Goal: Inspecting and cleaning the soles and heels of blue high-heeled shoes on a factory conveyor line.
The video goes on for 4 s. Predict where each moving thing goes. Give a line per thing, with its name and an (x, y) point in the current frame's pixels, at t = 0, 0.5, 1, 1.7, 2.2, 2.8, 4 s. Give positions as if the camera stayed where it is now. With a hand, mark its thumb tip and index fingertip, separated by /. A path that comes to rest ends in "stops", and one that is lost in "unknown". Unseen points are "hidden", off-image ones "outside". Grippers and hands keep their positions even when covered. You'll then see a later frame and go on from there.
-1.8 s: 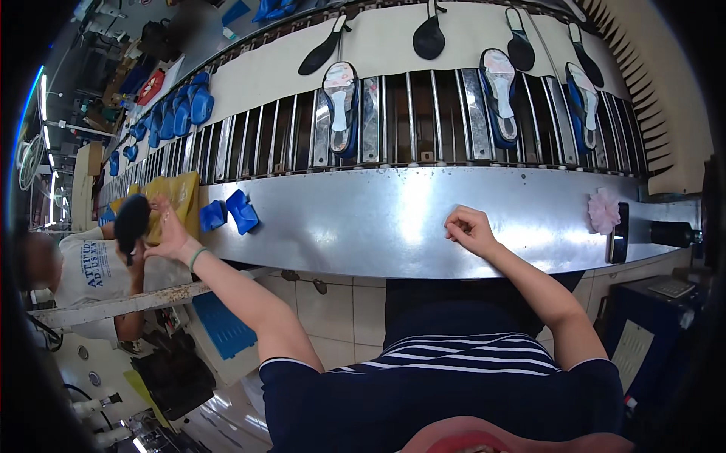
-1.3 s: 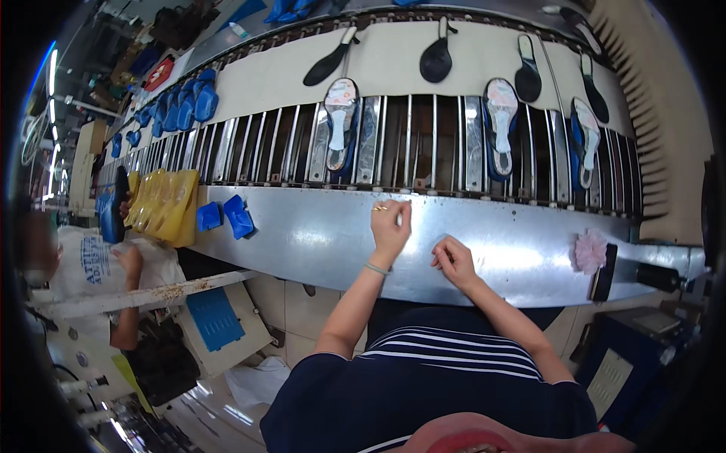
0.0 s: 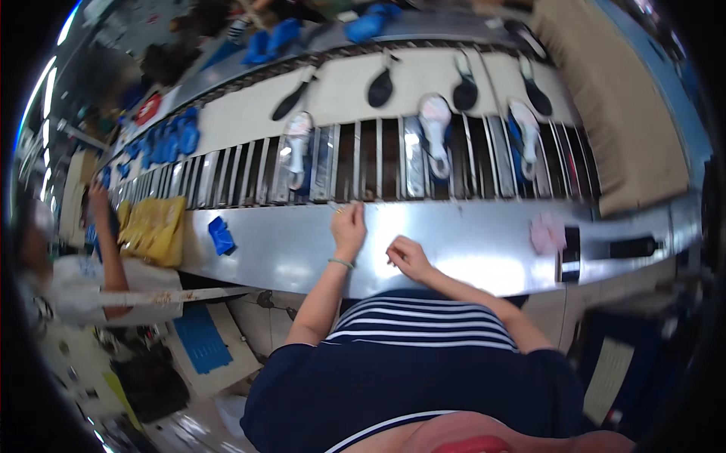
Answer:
blue shoe on last with white underside: (297, 151) (304, 143) (313, 112) (490, 234) (500, 249) (500, 249) (398, 223)
black sole with heel: (294, 99) (294, 99) (294, 99) (295, 97) (334, 129) (586, 250) (493, 270)
left hand: (361, 207)/(361, 211) (326, 155)/(286, 146) (333, 142)/(298, 116) (304, 120)/(294, 117) (307, 138)/(322, 126) (446, 216)/(437, 190) (413, 212)/(395, 192)
right hand: (390, 252)/(391, 257) (397, 258)/(396, 258) (369, 176)/(379, 147) (466, 252)/(477, 214) (456, 228)/(467, 183) (594, 246)/(591, 227) (502, 254)/(498, 231)

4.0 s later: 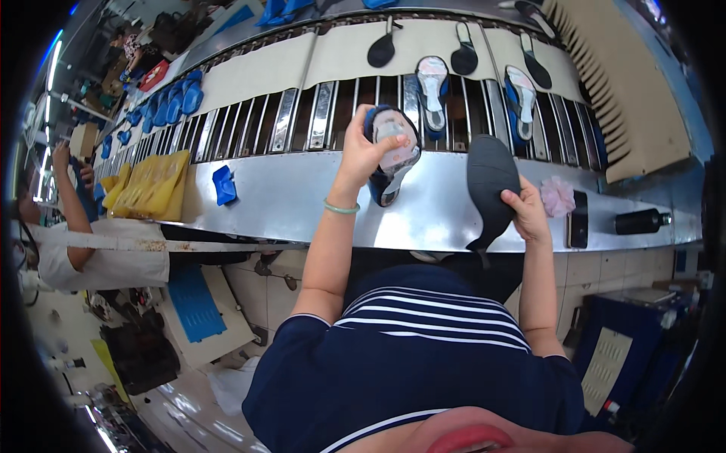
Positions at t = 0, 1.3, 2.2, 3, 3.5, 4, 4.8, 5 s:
blue shoe on last with white underside: (391, 153) (391, 155) (407, 156) (421, 178) (424, 181) (431, 182) (434, 173) (435, 171)
black sole with heel: (492, 190) (399, 164) (418, 165) (430, 179) (434, 182) (438, 185) (442, 172) (443, 170)
left hand: (406, 139)/(388, 119) (393, 138)/(395, 112) (386, 105)/(405, 99) (425, 157)/(428, 127) (433, 165)/(435, 135) (438, 174)/(439, 143) (440, 164)/(441, 137) (442, 163)/(442, 136)
right hand: (501, 192)/(496, 171) (424, 172)/(417, 163) (439, 176)/(432, 166) (453, 193)/(445, 185) (454, 201)/(448, 192) (457, 207)/(451, 199) (459, 201)/(453, 194) (459, 200)/(453, 193)

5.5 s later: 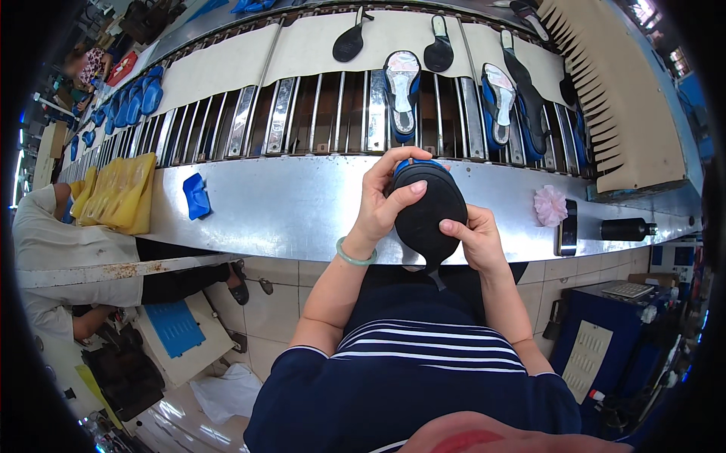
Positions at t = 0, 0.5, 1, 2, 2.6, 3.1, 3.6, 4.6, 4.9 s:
blue shoe on last with white underside: (415, 193) (402, 192) (387, 194) (393, 192) (397, 193) (399, 192) (413, 191) (422, 204) (425, 201)
black sole with heel: (430, 215) (409, 212) (393, 213) (386, 206) (387, 205) (389, 206) (400, 207) (406, 224) (409, 219)
left hand: (423, 186)/(427, 157) (392, 180)/(401, 156) (364, 171)/(380, 153) (343, 156)/(357, 141) (345, 156)/(358, 141) (345, 157)/(359, 141) (360, 157)/(376, 142) (413, 191)/(375, 158) (418, 184)/(385, 157)
right hand: (442, 223)/(434, 214) (421, 222)/(413, 215) (406, 219)/(403, 223) (411, 204)/(411, 222) (411, 203)/(412, 220) (412, 202)/(412, 217) (427, 204)/(429, 209) (433, 218)/(424, 203) (438, 217)/(428, 201)

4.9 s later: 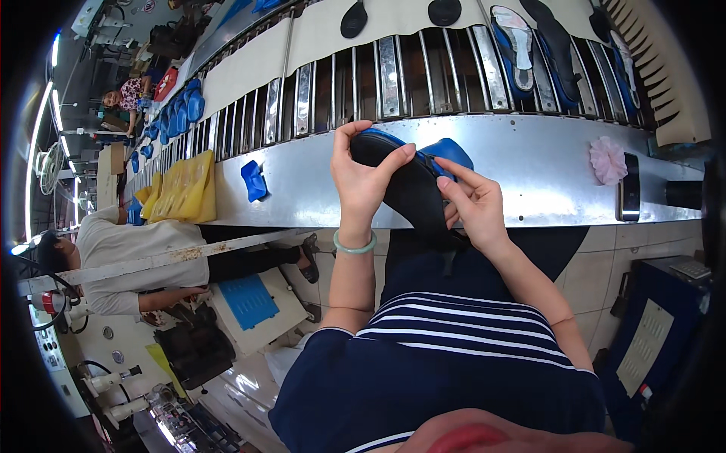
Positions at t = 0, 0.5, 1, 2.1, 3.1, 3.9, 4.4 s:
blue shoe on last with white underside: (424, 165) (429, 162) (433, 160) (507, 137) (481, 153) (475, 174) (493, 173)
black sole with heel: (408, 187) (411, 180) (414, 178) (527, 105) (497, 112) (491, 135) (511, 132)
left hand: (411, 149)/(374, 126) (402, 136)/(384, 117) (395, 129)/(385, 111) (480, 67)/(484, 35) (449, 92)/(443, 57) (438, 103)/(451, 79) (303, 82)/(258, 84)
right hand: (440, 182)/(436, 164) (444, 180)/(439, 161) (450, 177)/(445, 157) (547, 123)/(540, 81) (519, 127)/(507, 96) (520, 147)/(497, 122) (538, 143)/(515, 127)

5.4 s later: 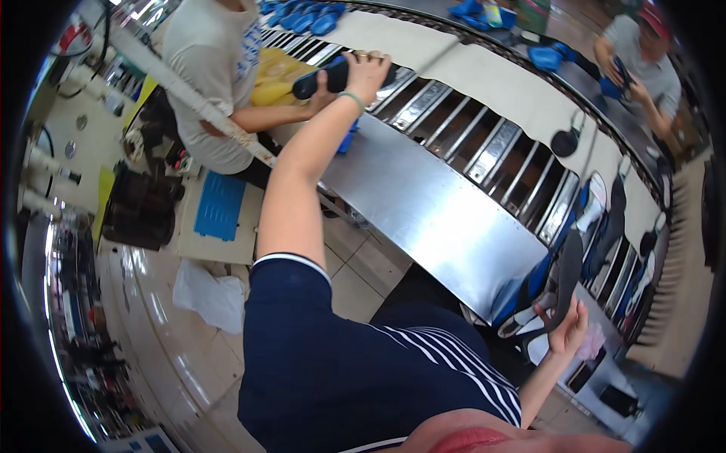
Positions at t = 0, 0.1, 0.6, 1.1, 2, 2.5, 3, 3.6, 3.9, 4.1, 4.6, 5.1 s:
blue high-heeled shoe with black sole attached: (335, 77) (341, 71) (455, 34) (453, 197) (451, 218) stops
blue shoe on last with white underside: (530, 289) (530, 292) (532, 289) (531, 289) (530, 295) (536, 304) (535, 304) (527, 296) (523, 288) (519, 285) (514, 281) (515, 278)
black sole with heel: (567, 277) (566, 277) (559, 281) (555, 281) (559, 283) (568, 296) (565, 295) (559, 285) (556, 274) (553, 266) (550, 259) (548, 254)
left hand: (371, 80)/(384, 56) (373, 82)/(388, 49) (419, 47)/outside (476, 191)/(476, 144) (549, 249)/(563, 231) (568, 272)/(579, 255) (565, 270)/(576, 257) (560, 260)/(568, 245) (554, 247)/(560, 234) (551, 237)/(558, 227) (549, 226)/(556, 223) (547, 232)/(554, 218)
right hand: (583, 301)/(569, 280) (582, 306)/(569, 281) (578, 302)/(566, 278) (577, 298)/(564, 276) (573, 302)/(563, 280) (562, 321)/(568, 295) (558, 321)/(565, 294) (555, 310)/(559, 281) (554, 297)/(556, 271) (553, 288)/(552, 264) (552, 273)/(548, 258) (553, 269)/(548, 255)

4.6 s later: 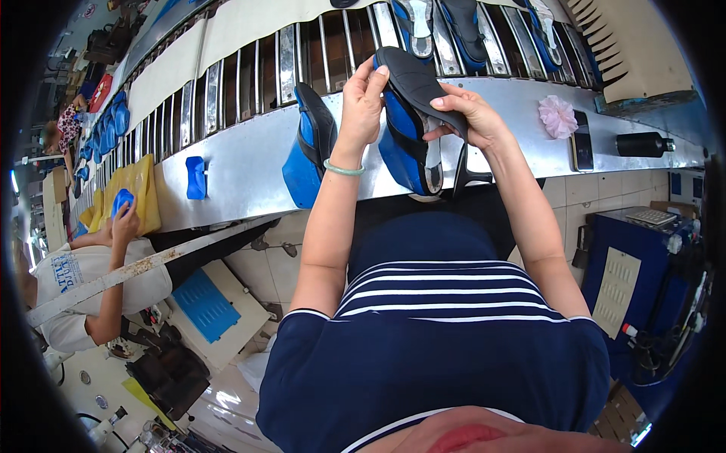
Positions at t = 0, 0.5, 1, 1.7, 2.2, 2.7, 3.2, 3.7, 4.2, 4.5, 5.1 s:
blue shoe on last with white underside: (407, 142) (405, 139) (399, 135) (396, 137) (396, 138) (382, 154) (384, 161) (387, 119) (393, 135) (383, 135) (397, 164)
black sole with heel: (420, 91) (413, 88) (406, 86) (396, 87) (395, 89) (390, 123) (397, 139) (400, 119) (406, 132) (396, 132) (424, 149)
left hand: (383, 67)/(392, 57) (386, 74)/(387, 55) (369, 73)/(360, 52) (366, 80)/(346, 57) (364, 82)/(341, 59) (356, 110)/(335, 70) (348, 101)/(347, 81) (351, 97)/(345, 72) (375, 113)/(363, 86) (363, 107)/(353, 83) (403, 123)/(406, 93)
right hand: (435, 101)/(422, 90) (431, 96)/(417, 88) (416, 106)/(418, 78) (406, 110)/(410, 79) (397, 110)/(407, 75) (411, 140)/(410, 109) (418, 168)/(420, 119) (420, 150)/(425, 93) (427, 163)/(429, 101) (422, 164)/(423, 99) (447, 167)/(421, 102)

